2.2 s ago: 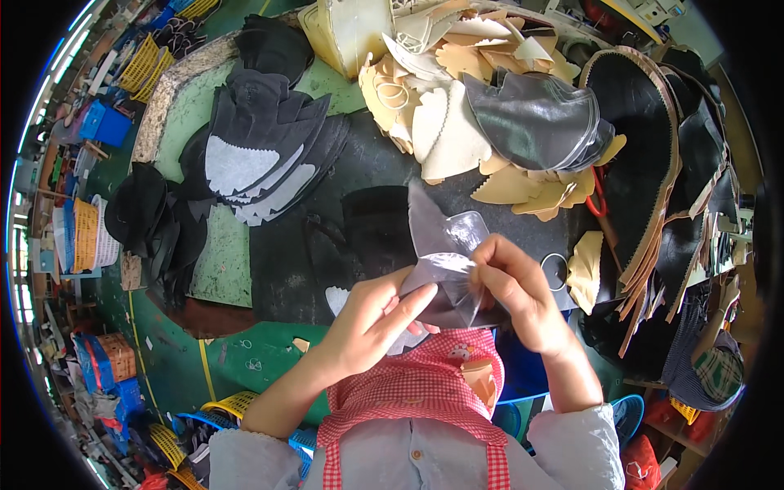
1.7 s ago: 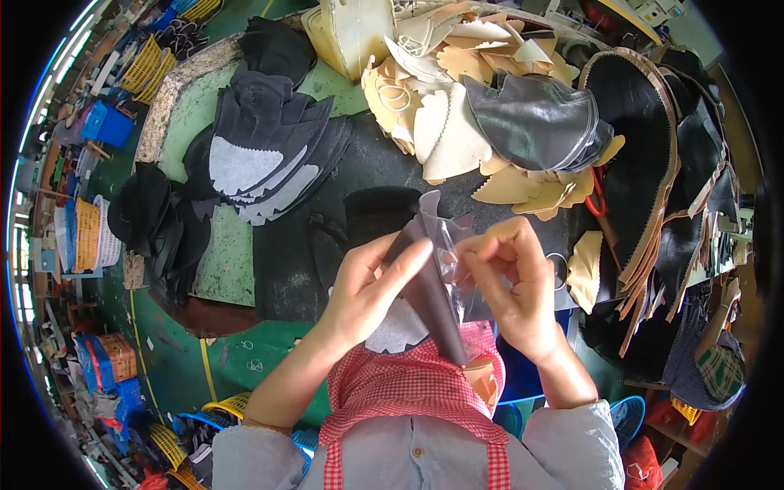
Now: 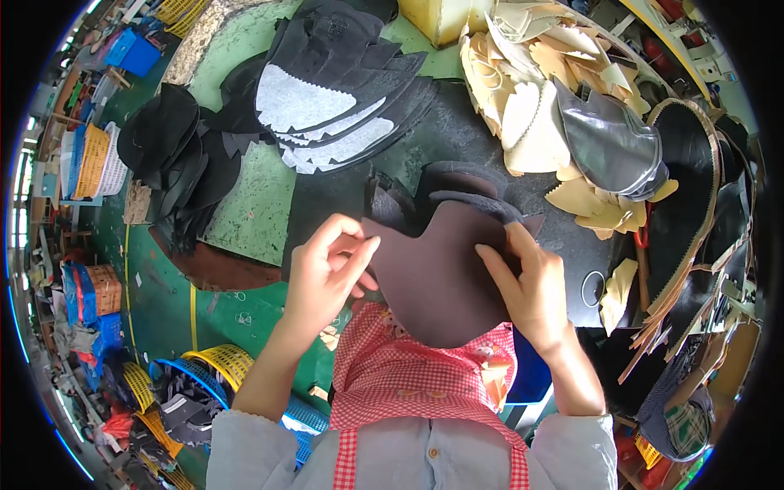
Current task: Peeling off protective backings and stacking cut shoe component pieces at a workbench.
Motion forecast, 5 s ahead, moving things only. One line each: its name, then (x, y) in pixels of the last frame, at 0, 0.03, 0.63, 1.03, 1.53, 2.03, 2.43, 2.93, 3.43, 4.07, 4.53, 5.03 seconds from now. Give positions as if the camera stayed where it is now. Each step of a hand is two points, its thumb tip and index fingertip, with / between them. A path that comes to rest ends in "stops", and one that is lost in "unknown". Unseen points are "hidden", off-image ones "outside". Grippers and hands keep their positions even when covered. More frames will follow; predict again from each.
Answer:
brown adhesive shoe lining piece: (441, 274) (437, 273) (467, 268) (490, 267) (462, 271) (462, 271) (462, 271) hidden hidden hidden hidden hidden
brown adhesive shoe lining piece: (606, 141) (606, 141) (606, 141) (606, 141) (606, 141) (606, 141) (599, 150) (597, 164) (524, 210) (524, 211) (509, 255) (484, 252)
black shoe upper with white toe patch: (323, 67) (323, 67) (323, 67) (323, 67) (323, 67) (323, 67) (329, 62) (461, 242) (447, 233) stops
clear plastic backing film: hidden hidden hidden hidden hidden hidden hidden hidden hidden hidden (526, 245) (542, 284)
left hand: (375, 249)/(361, 250) (375, 244)/(362, 245) (474, 311)/(481, 243) (470, 323)/(474, 240) (444, 312)/(416, 213) (326, 135)/(326, 82) (324, 119)/(333, 99) (486, 320)/(497, 294) (498, 284)/(500, 273) (496, 283)/(504, 273) (510, 287)/(509, 287) (464, 199)/(484, 197)
right hand: (483, 258)/(503, 254) (481, 253)/(502, 250) (502, 258)/(514, 242) (511, 286)/(521, 268) (419, 327)/(440, 236) (602, 182)/(603, 165) (599, 195)/(598, 173) (574, 228)/(582, 214) (523, 294)/(521, 267) (521, 292)/(526, 269) (526, 289)/(534, 285) (593, 261)/(573, 274)

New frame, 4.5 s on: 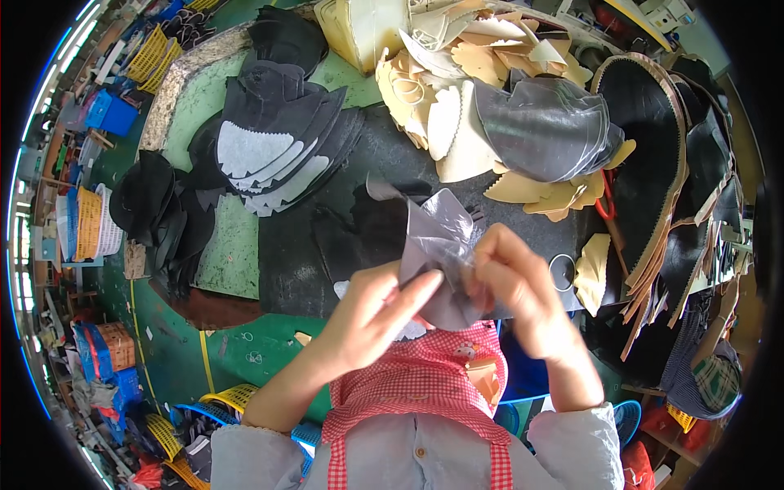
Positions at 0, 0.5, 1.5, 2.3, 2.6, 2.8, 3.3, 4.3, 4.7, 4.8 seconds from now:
brown adhesive shoe lining piece: (435, 257) (415, 260) (374, 297) (385, 290) (387, 276) (393, 272) (422, 275) (399, 268) stops
black shoe upper with white toe patch: (265, 120) (265, 120) (265, 120) (265, 120) (265, 120) (265, 120) (265, 120) (265, 120) (249, 120) (347, 193)
clear plastic backing film: (453, 245) (479, 280) hidden hidden hidden hidden hidden hidden hidden hidden
left hand: (442, 287)/(450, 287) (382, 215)/(409, 208) (405, 305)/(390, 308) (337, 289)/(339, 282) (340, 262)/(327, 272) (340, 257)/(323, 261) (442, 323)/(423, 241) (277, 179)/(267, 139) (263, 174)/(263, 155) (360, 263)/(370, 243)
right hand: (458, 287)/(472, 282) (530, 246)/(513, 263) (511, 257)/(454, 303) (435, 271)/(456, 262) (427, 248)/(451, 242) (428, 243)/(450, 235) (484, 242)/(493, 219) (546, 180)/(543, 162) stops

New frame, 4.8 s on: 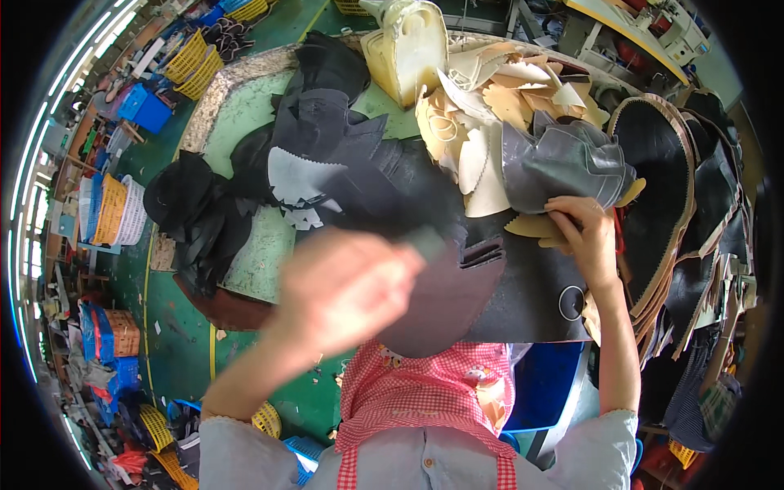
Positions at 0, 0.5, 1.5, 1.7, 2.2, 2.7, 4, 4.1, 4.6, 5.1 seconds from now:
brown adhesive shoe lining piece: (561, 169) (473, 248) (487, 299) (463, 299) (437, 294) (466, 329) (434, 289) (435, 292) (419, 292) (419, 292)
black shoe upper with white toe patch: (386, 214) (409, 269) (409, 269) (409, 269) (409, 269) (409, 269) hidden hidden hidden hidden
clear plastic backing film: hidden hidden (490, 277) (488, 287) (578, 302) hidden hidden hidden hidden hidden
left hand: (390, 278)/(402, 260) (460, 311)/(465, 296) (470, 322)/(481, 311) (458, 306)/(457, 275) (368, 229)/(414, 232) (407, 400)/(411, 389) (435, 334)/(440, 274) (440, 341)/(439, 271) (422, 341)/(384, 254) (360, 271)/(349, 218)
right hand: (558, 213)/(557, 201) (475, 312)/(470, 297) (507, 268)/(511, 284) (510, 271)/(520, 300) (616, 264)/(599, 260) (520, 283)/(462, 295) (475, 288)/(486, 267) (490, 289)/(504, 265) (449, 319)/(476, 251) (512, 261)/(498, 231)

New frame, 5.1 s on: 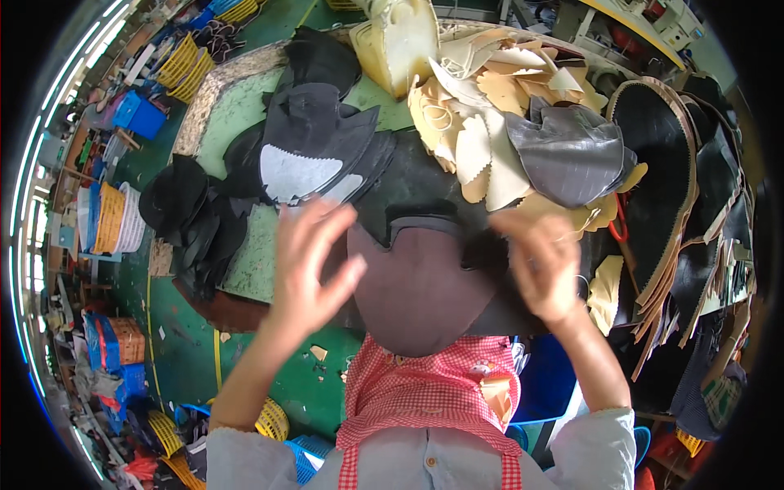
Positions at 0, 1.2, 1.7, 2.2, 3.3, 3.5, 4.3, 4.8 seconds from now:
brown adhesive shoe lining piece: (567, 156) (475, 245) (489, 291) (479, 292) (462, 331) (473, 362) (413, 297) (443, 296)
clear plastic backing film: hidden hidden (482, 299) (525, 282) hidden hidden hidden hidden
left hand: (359, 267)/(346, 212) (460, 306)/(460, 301) (447, 305)/(440, 317) (451, 323)/(457, 298) (422, 397)/(433, 379) (390, 323)/(444, 335) (364, 268)/(349, 270) (454, 353)/(447, 273)
right hand: (516, 252)/(502, 221) (481, 314)/(472, 297) (494, 302)/(490, 297) (538, 245)/(533, 270) (532, 271)/(461, 305) (538, 348)/(472, 345) (452, 276)/(470, 276) (495, 283)/(507, 259)

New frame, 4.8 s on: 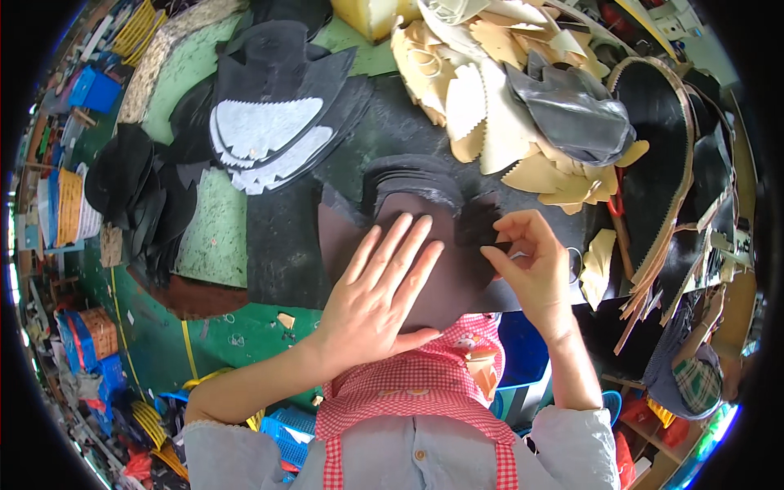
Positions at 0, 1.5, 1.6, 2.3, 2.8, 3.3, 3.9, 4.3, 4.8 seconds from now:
brown adhesive shoe lining piece: (429, 269) (401, 264) (401, 264) hidden hidden hidden hidden hidden hidden
brown adhesive shoe lining piece: (570, 116) (550, 120) (550, 121) (482, 215) (490, 217) (500, 223) (483, 266) (478, 301) (494, 290)
black shoe upper with white toe patch: (274, 92) (267, 81) (281, 79) (406, 242) stops
clear plastic backing film: hidden hidden hidden hidden hidden hidden (496, 261) (543, 279) (514, 254)
left hand: (442, 333)/(433, 244) (244, 134)/(247, 124) (249, 142)/(251, 126) (454, 290)/(448, 290) (462, 290)/(460, 286) (462, 285)/(452, 304) (468, 275)/(472, 273) (466, 300)/(467, 262) (496, 269)/(490, 266)
right hand: (485, 253)/(499, 227) (562, 169)/(554, 154) (564, 170)/(555, 154) (482, 298)/(474, 277) (483, 294)/(482, 278) (500, 279)/(501, 273) (518, 265)/(508, 265) (562, 229)/(548, 253) (532, 248)/(545, 277)

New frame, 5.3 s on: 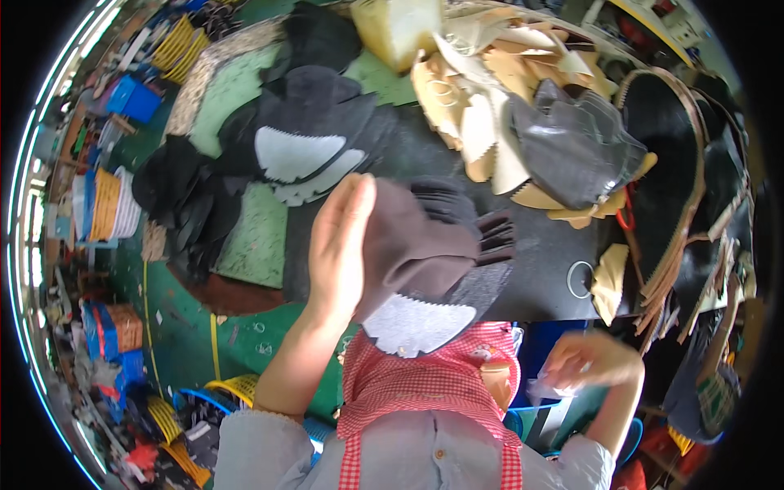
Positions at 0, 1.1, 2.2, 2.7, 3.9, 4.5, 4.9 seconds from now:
brown adhesive shoe lining piece: (410, 251) (433, 355) (394, 285) (434, 282) (415, 270) stops
black shoe upper with white toe patch: (309, 122) (309, 122) (309, 122) (309, 122) (309, 122) (359, 167) (394, 240)
left hand: (371, 181)/(380, 212) (389, 324)/(412, 315) (357, 265)/(341, 271) (441, 340)/(446, 265) (319, 190)/(305, 136) (368, 235)/(369, 220) (388, 316)/(410, 281)
right hand: (567, 365)/(563, 351) (481, 366)/(466, 363) (456, 276)/(470, 272) (492, 277)/(506, 256) (559, 193)/(563, 186) (557, 192)/(555, 183) (561, 184)/(558, 175)

